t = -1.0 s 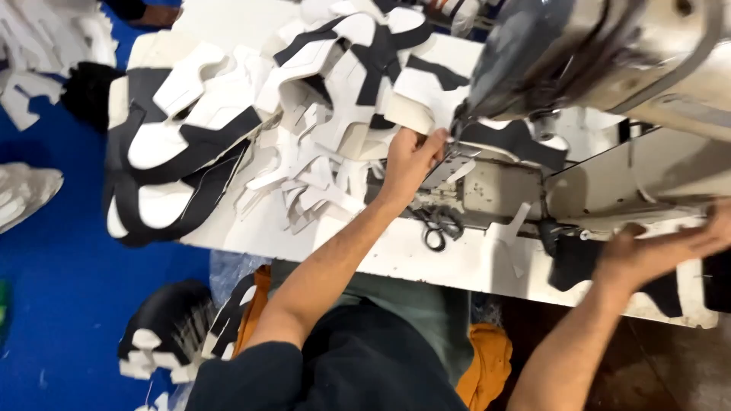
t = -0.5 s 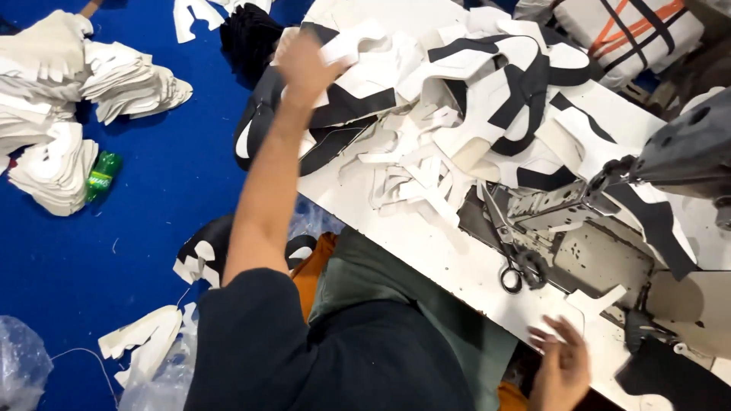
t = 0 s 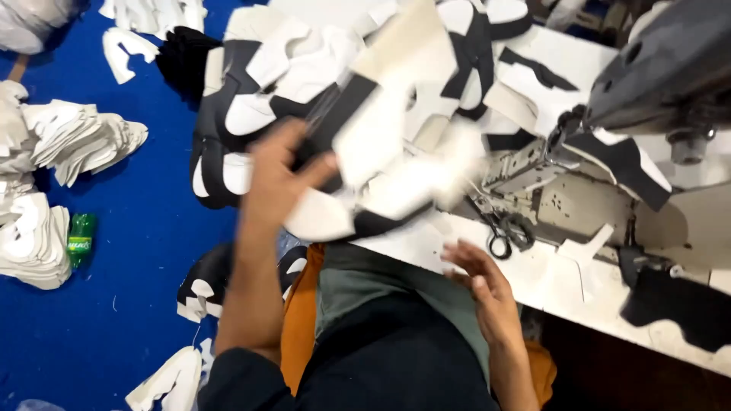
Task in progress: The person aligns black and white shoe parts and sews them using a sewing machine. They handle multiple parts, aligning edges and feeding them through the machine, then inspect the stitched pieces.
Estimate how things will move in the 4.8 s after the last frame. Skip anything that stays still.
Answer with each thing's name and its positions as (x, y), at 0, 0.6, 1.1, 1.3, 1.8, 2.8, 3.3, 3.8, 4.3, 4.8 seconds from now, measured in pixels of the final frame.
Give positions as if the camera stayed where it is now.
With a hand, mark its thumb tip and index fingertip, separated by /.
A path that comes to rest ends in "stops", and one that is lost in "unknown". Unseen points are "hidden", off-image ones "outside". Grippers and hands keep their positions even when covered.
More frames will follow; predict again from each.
black, white and beige U-shaped shoe upper: (371, 148) (502, 221) (511, 235) (512, 239) (520, 250) (508, 243) (509, 249) stops
left hand: (338, 163)/(326, 131) (449, 234)/(454, 213) (450, 279)/(453, 240) (443, 280)/(449, 247) (436, 286)/(454, 263) (426, 280)/(442, 257) stops
right hand: (470, 266)/(460, 245) (514, 282)/(535, 250) (513, 317)/(520, 288) (520, 321)/(527, 291) (575, 332)/(536, 295) (564, 320)/(531, 286) (547, 319)/(520, 294) (539, 327)/(527, 312) (531, 332)/(531, 313) (533, 331)/(533, 314)

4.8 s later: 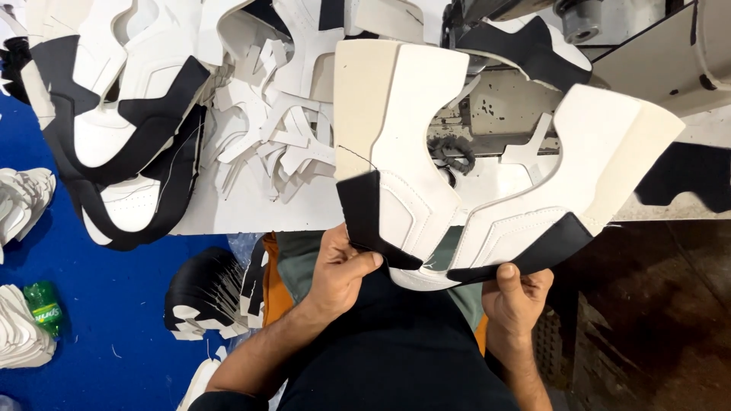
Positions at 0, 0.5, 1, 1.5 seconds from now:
black, white and beige U-shaped shoe upper: (459, 200) (468, 196) (473, 188) (464, 188)
left hand: (377, 259)/(385, 231) (382, 260)/(391, 237) (387, 261)/(397, 244) (382, 256)/(392, 233)
right hand: (510, 270)/(506, 251) (517, 264)/(505, 256) (522, 258)/(514, 244) (516, 256)/(504, 248)

